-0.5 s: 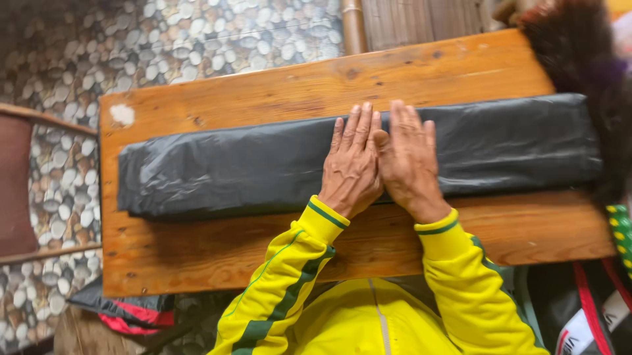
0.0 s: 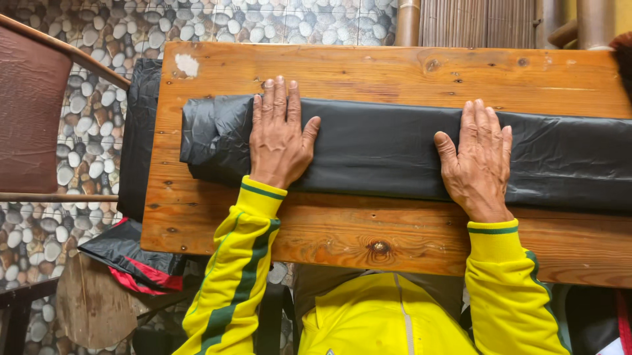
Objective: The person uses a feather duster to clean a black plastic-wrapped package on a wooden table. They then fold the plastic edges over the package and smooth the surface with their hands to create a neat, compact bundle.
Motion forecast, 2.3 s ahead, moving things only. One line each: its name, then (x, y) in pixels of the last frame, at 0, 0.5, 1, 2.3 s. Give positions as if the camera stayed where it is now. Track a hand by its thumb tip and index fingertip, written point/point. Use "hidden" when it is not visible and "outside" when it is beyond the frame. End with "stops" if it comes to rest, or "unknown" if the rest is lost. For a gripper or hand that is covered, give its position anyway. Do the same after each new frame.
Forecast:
left hand: (318, 117)/(294, 81) (392, 148)/(386, 105) (293, 139)/(257, 104) (362, 138)/(351, 99)
right hand: (436, 135)/(468, 103) (385, 120)/(409, 95) (376, 125)/(406, 96) (350, 138)/(373, 102)

